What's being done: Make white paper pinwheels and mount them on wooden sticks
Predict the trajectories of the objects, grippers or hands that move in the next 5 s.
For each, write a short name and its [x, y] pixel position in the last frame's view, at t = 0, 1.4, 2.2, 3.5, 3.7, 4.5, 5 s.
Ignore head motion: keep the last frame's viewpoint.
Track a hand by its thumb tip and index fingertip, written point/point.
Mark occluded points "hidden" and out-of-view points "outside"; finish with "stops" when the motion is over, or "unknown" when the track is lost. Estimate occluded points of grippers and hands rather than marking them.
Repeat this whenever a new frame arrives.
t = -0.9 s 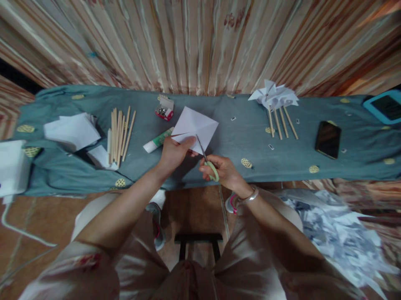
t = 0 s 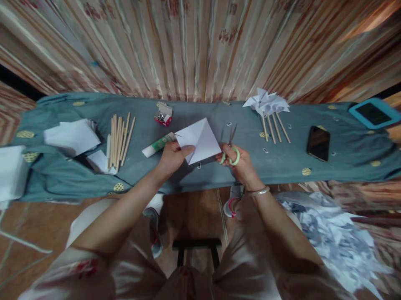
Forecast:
white paper square with diagonal creases: [198, 141] [215, 153] [207, 149] [189, 127] stops
scissors with light green handles: [228, 150] [240, 145] [234, 142] [204, 164] stops
left hand: [196, 148]/[193, 148] [196, 154]/[195, 160] [202, 146]/[206, 147] [180, 131]/[186, 130] [180, 132]/[186, 131] [179, 132]/[184, 129] [181, 134]/[187, 132]
right hand: [224, 146]/[221, 151] [226, 149]/[231, 146] [219, 144]/[225, 143] [196, 171]/[197, 172] stops

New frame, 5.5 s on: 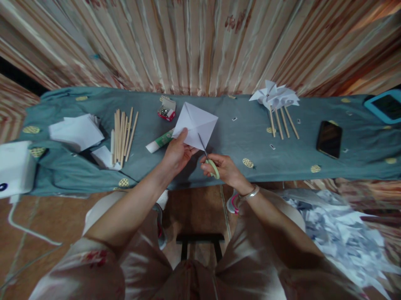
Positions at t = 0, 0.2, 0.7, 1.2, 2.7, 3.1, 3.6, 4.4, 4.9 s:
white paper square with diagonal creases: [195, 127] [196, 127] [195, 127] [196, 126] [192, 145] [189, 148] [197, 151] [214, 116] [199, 121]
scissors with light green handles: [208, 158] [208, 158] [208, 158] [208, 157] [221, 138] [216, 139] [224, 138] [244, 124] [215, 135]
left hand: [186, 130]/[192, 130] [187, 131]/[192, 130] [187, 131]/[192, 130] [187, 131]/[193, 131] [193, 147]/[187, 144] [190, 147]/[184, 146] [192, 152]/[189, 150] [183, 137]/[183, 136] [204, 143]/[202, 139]
right hand: [199, 167]/[201, 166] [200, 167]/[200, 165] [199, 168]/[202, 167] [199, 166]/[202, 166] [204, 147]/[211, 138] [201, 147]/[208, 139] [208, 147]/[214, 138] [228, 125]/[234, 122] [199, 135]/[206, 134]

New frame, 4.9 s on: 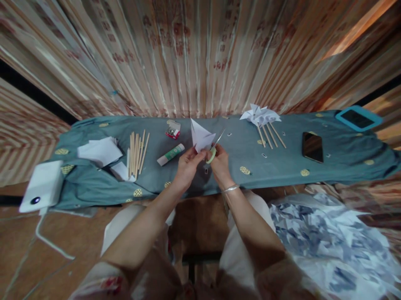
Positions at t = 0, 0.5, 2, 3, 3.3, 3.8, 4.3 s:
white paper square with diagonal creases: [201, 137] [200, 138] [189, 131] [189, 130] [189, 131] stops
scissors with light green handles: [214, 148] [218, 147] [202, 168] stops
left hand: [207, 153]/[204, 150] [204, 147]/[199, 148] [195, 142]/[188, 143] [195, 142]/[189, 142] [195, 141]/[190, 141] [194, 143]/[190, 142] [195, 144]/[191, 143]
right hand: [202, 147]/[207, 147] [207, 149]/[210, 149] [195, 173]/[195, 175] [196, 173]/[197, 172] stops

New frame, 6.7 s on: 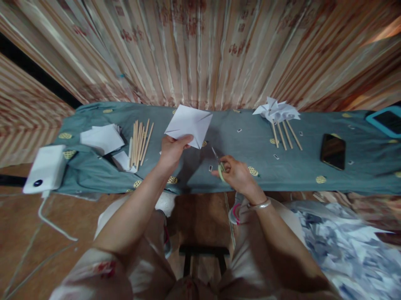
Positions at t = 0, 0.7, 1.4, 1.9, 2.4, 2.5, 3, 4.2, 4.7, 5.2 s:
white paper square with diagonal creases: [189, 126] [216, 161] [213, 158] [213, 157] [215, 157] [215, 157] [210, 159] [209, 159] [211, 160] [207, 162]
scissors with light green handles: [219, 164] [240, 152] stops
left hand: [196, 137]/[189, 134] [212, 170]/[206, 164] [207, 169]/[212, 165] [206, 171]/[211, 166] [206, 171]/[211, 166] [206, 171]/[211, 166] [205, 172]/[212, 166] [205, 172]/[211, 166] [203, 173]/[209, 166] [193, 176]/[196, 164]
right hand: [213, 170]/[218, 162] [241, 158]/[242, 152] [220, 165]/[211, 164] [217, 174]/[209, 176] [217, 180]/[212, 185] [218, 181]/[214, 187] [218, 163]/[210, 155] [216, 156]/[219, 144] [224, 155]/[225, 144] [225, 155]/[224, 145]

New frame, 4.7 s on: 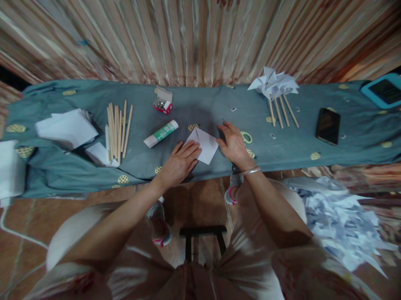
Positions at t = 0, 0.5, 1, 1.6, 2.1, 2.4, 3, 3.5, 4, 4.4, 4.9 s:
green and white glue stick: [163, 133] [163, 133] [163, 133] [162, 133] [179, 125] [201, 126] [216, 122] [207, 127] [203, 131] [204, 133] [207, 132]
white glue stick cap: [149, 142] [149, 142] [149, 142] [150, 143] [170, 142] [187, 146] hidden hidden hidden hidden hidden
left hand: [196, 161]/[202, 152] [185, 165]/[188, 152] [184, 165]/[185, 153] [160, 144]/[153, 128] [178, 136]/[180, 137] [196, 140]/[197, 141] [179, 144]/[179, 125] [196, 135]/[189, 127] [194, 139]/[187, 133] [195, 142]/[191, 134] [196, 142]/[193, 134]
right hand: [218, 138]/[217, 127] [218, 139]/[217, 128] [223, 140]/[219, 128] [217, 133]/[212, 125] [193, 132]/[190, 131] [198, 125]/[196, 129] [217, 114]/[211, 120] [208, 125]/[206, 121] [221, 117]/[212, 124] [221, 119]/[213, 128] [226, 116]/[214, 127]

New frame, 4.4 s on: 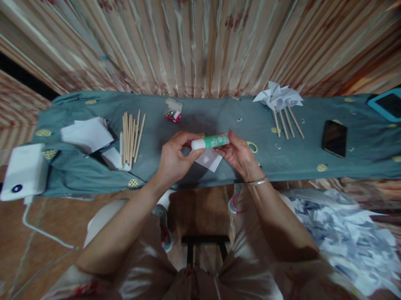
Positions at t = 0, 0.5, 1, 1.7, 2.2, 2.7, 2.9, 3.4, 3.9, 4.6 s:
green and white glue stick: [212, 142] [215, 141] [222, 145] [228, 140] [224, 141] [220, 140] [219, 140] [217, 140] [216, 140] [212, 144]
left hand: [204, 150]/[200, 142] [205, 150]/[203, 143] [212, 150]/[212, 143] [210, 173]/[213, 159] [211, 173]/[212, 159] [211, 173]/[213, 160] [211, 173]/[213, 159] [211, 173]/[214, 159] [211, 173]/[214, 159] [212, 173]/[212, 162]
right hand: [229, 130]/[220, 137] [233, 127]/[221, 137] [223, 139]/[219, 144] [213, 145]/[218, 146] [210, 149]/[217, 149] [208, 149]/[214, 145] [207, 149]/[213, 146] [206, 149]/[213, 146] [205, 149]/[211, 147] [201, 153]/[209, 149]

